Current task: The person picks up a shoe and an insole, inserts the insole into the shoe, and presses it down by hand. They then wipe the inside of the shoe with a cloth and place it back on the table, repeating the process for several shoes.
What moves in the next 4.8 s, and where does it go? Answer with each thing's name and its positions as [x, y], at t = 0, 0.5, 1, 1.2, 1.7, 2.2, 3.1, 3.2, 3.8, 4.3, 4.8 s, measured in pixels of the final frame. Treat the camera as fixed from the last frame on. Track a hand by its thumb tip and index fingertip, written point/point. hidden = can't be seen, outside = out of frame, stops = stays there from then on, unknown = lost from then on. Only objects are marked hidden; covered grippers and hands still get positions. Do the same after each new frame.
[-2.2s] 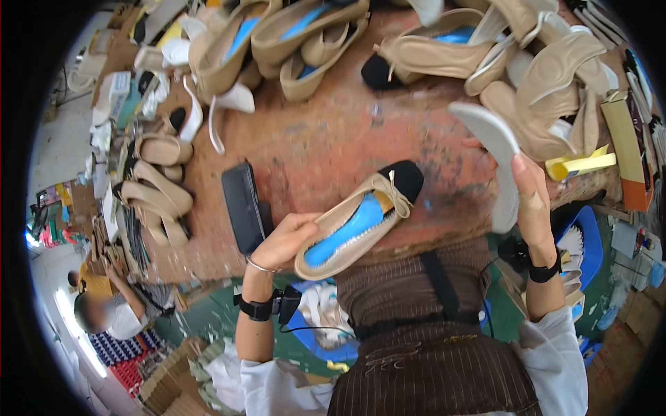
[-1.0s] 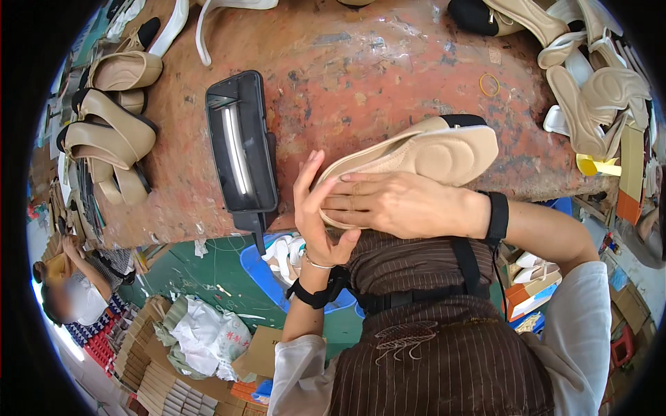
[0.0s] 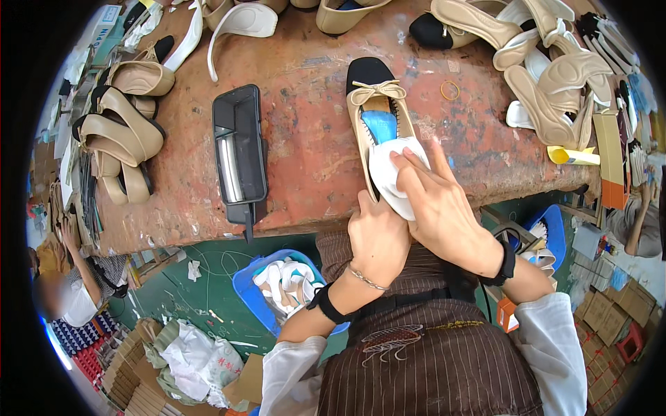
beige flat shoe with black toe: [381, 130] [382, 128] [374, 130] [367, 132] [74, 125] [98, 97] stops
beige insole with white underside: [395, 177] [384, 143] [380, 143] [374, 144] hidden hidden hidden hidden hidden hidden hidden
beige flat shoe with black toe: [453, 29] [453, 29] [453, 29] [453, 29] [453, 29] [464, 12] [463, 152] [397, 174] [373, 162] [368, 159] [372, 163]
beige insole with white underside: [539, 107] [539, 107] [539, 107] [539, 107] [513, 98] [558, 135] [522, 118] [533, 117] [415, 156] [391, 170] [392, 174]
left hand: [403, 219]/[396, 196] [409, 212]/[401, 189] [407, 222]/[400, 199] [403, 215]/[395, 191] [80, 158]/[66, 141] [439, 51]/[453, 25] [480, 272]/[471, 190] [468, 225]/[454, 169] [356, 214]/[312, 166] [365, 227]/[280, 167] [336, 196]/[325, 165]
right hand: [405, 190]/[390, 168] [386, 129]/[375, 100] [372, 133]/[369, 100] [361, 126]/[358, 106] [520, 120]/[526, 112] [578, 127]/[543, 98] [547, 94]/[507, 91] [559, 95]/[520, 91] [387, 192]/[380, 184] [355, 206]/[346, 188] [342, 210]/[319, 192]

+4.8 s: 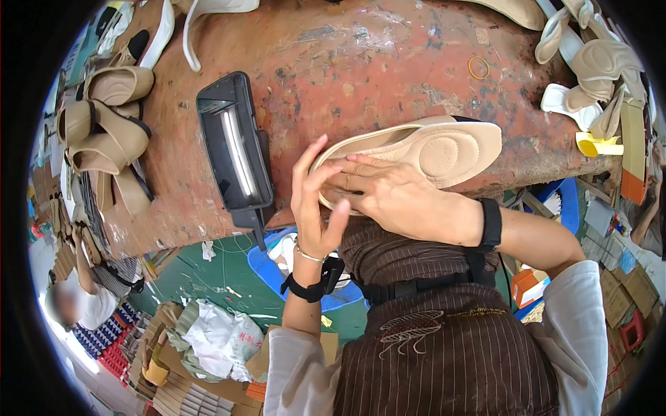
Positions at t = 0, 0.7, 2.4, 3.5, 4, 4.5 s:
beige flat shoe with black toe: [390, 158] [417, 123] [88, 136] [80, 176] stops
beige insole with white underside: [411, 164] [423, 135] hidden hidden hidden hidden
beige flat shoe with black toe: hidden hidden hidden [367, 47] [374, 71] [380, 61]
beige insole with white underside: outside outside [468, 10] [625, 126] [642, 204] [497, 132]
beige insole with white underside: hidden hidden hidden [564, 17] [472, 30] [516, 21]
beige insole with white underside: hidden hidden hidden [477, 76] [477, 76] [505, 23]
left hand: [350, 196]/[334, 160] [433, 209]/[427, 180] [111, 219]/[88, 205] [389, 131]/[373, 96] [510, 36]/[493, 32] [393, 126]/[374, 103]
right hand: [356, 207]/[330, 186] [419, 92]/[415, 38] [486, 28]/[479, 3] [608, 94]/[598, 76] [654, 235]/[649, 201] [506, 89]/[480, 97]

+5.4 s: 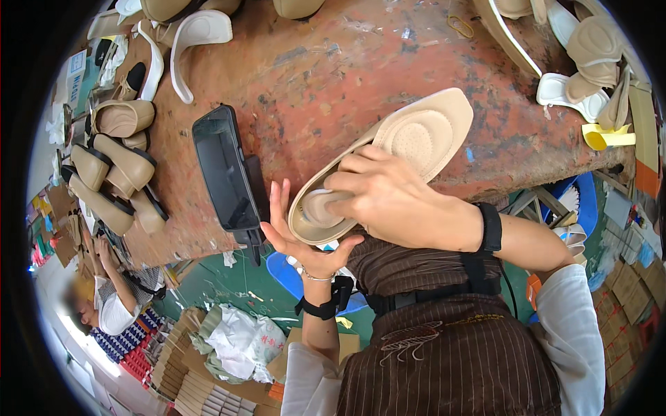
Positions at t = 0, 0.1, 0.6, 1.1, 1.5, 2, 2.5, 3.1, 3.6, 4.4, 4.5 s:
beige flat shoe with black toe: [354, 177] [356, 176] [366, 170] [363, 168] [408, 136] [406, 129] [403, 131] [234, 160] [127, 128] stops
beige insole with white underside: [390, 161] [384, 167] [387, 171] [383, 157] [409, 148] [409, 150] [406, 152] [228, 183] hidden hidden hidden
beige flat shoe with black toe: outside outside outside outside outside outside outside outside outside [453, 54] [447, 87]
beige insole with white underside: [508, 40] [508, 40] [508, 40] [508, 40] [508, 40] [508, 40] [508, 40] outside [614, 53] [599, 127] [602, 129]
left hand: [370, 238]/[253, 223] [369, 239]/[250, 226] [368, 248]/[265, 205] [326, 219]/[309, 201] [418, 230]/[406, 201] [421, 226]/[414, 196] [427, 229]/[413, 213] [255, 272]/[241, 254] unknown
right hand: [356, 218]/[348, 208] [351, 224]/[338, 214] [346, 226]/[326, 215] [375, 208]/[362, 196] [391, 152]/[386, 124] [408, 164]/[394, 129] [398, 149]/[393, 110] [481, 28]/outside [624, 93]/[584, 38] [615, 113]/[577, 89] [618, 119]/[584, 97]

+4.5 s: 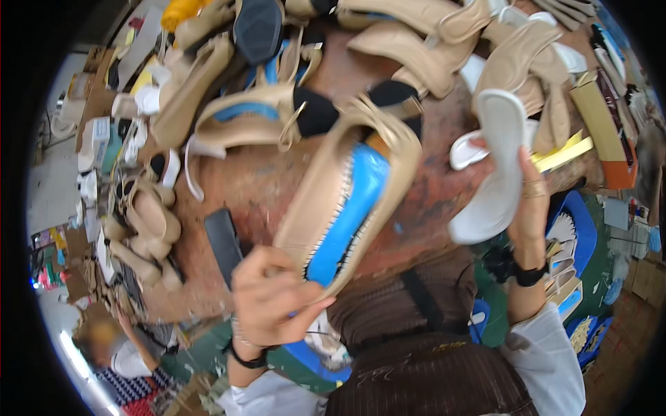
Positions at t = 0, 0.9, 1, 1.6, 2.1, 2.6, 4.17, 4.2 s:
beige flat shoe with black toe: [349, 192] [342, 244] [340, 244] [347, 237] [368, 217] [375, 205] [375, 211] [370, 213]
beige insole with white underside: [497, 168] [356, 242] [354, 244] [359, 240] [360, 226] [365, 227] [365, 236] [357, 239]
left hand: [321, 296]/[313, 288] [346, 295]/[261, 269] [346, 295]/[262, 268] [311, 276]/[307, 261] [372, 282]/[347, 261] [385, 282]/[376, 265] [382, 285]/[376, 262] [378, 288]/[373, 264]
right hand: [520, 146]/[481, 146] [337, 273]/[324, 267] [339, 273]/[320, 265] [333, 283]/[319, 275] [364, 175]/[363, 141] [363, 225]/[348, 199] [353, 212]/[352, 198] [348, 218]/[344, 202]

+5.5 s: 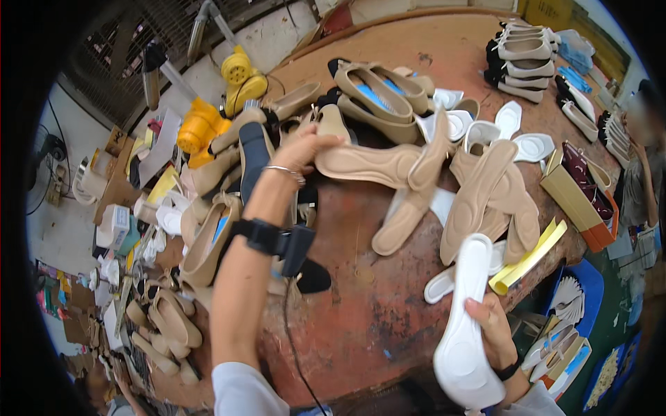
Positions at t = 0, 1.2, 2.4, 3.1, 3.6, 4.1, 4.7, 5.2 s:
beige insole with white underside: [468, 322] [342, 361] [339, 358] [343, 359] [351, 355] [296, 392] hidden hidden
beige flat shoe with black toe: [333, 127] [307, 365] [327, 368] [337, 357] [336, 358] [279, 391] [126, 352] hidden
beige insole with white underside: [369, 164] [369, 164] [369, 164] [369, 164] [369, 164] [358, 260] [345, 315] [356, 272]
beige insole with white underside: hidden [331, 281] [331, 281] [331, 281] [331, 281] [331, 281] [333, 338] [321, 302]
beige insole with white underside: hidden [380, 329] [380, 329] [380, 329] [380, 329] [380, 329] [395, 387] [430, 386]
left hand: [342, 141]/[335, 133] [340, 400]/[269, 380] [364, 392]/[346, 375] [383, 387]/[370, 373] [382, 390]/[372, 376] outside [357, 379]/[322, 319] [340, 332]/[325, 307]
right hand: [468, 301]/[453, 310] [328, 390]/[318, 382] [353, 319]/[341, 303] [353, 354]/[344, 342] [351, 346]/[343, 329] [362, 298]/[349, 282] [344, 316]/[344, 303] [354, 342]/[363, 294]

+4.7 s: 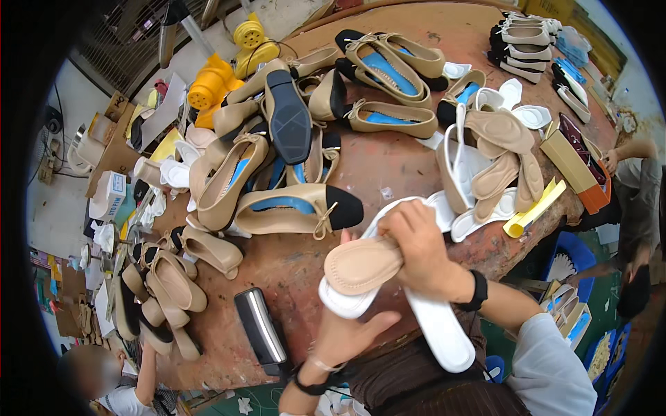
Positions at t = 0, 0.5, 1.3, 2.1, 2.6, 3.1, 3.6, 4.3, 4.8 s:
beige flat shoe with black toe: [385, 67] [385, 67] [385, 67] [356, 78] [370, 231] [364, 326] [358, 324] [357, 327] [361, 291]
beige insole with white underside: [369, 262] [383, 217] [385, 196] stops
beige insole with white underside: [359, 286] [354, 239] [459, 193] [402, 219] stops
beige insole with white underside: [437, 322] [481, 305] [524, 146] [501, 251] [490, 224] [388, 309] [384, 322] [379, 311] [378, 322]
left hand: [398, 316]/[361, 251] [385, 257]/[368, 233] [486, 215]/[456, 143] [392, 79]/[382, 86] [349, 319]/[350, 312] [369, 360]/[307, 339] [373, 366]/[298, 346] [336, 345]/[328, 340] [401, 349]/[389, 337]
right hand: [381, 249]/[386, 231] [405, 261]/[412, 210] [529, 129]/[509, 121] [525, 228]/[486, 226] [511, 240]/[498, 215] [371, 345]/[359, 338] [361, 352]/[352, 344] [381, 337]/[363, 333] [389, 333]/[381, 324]

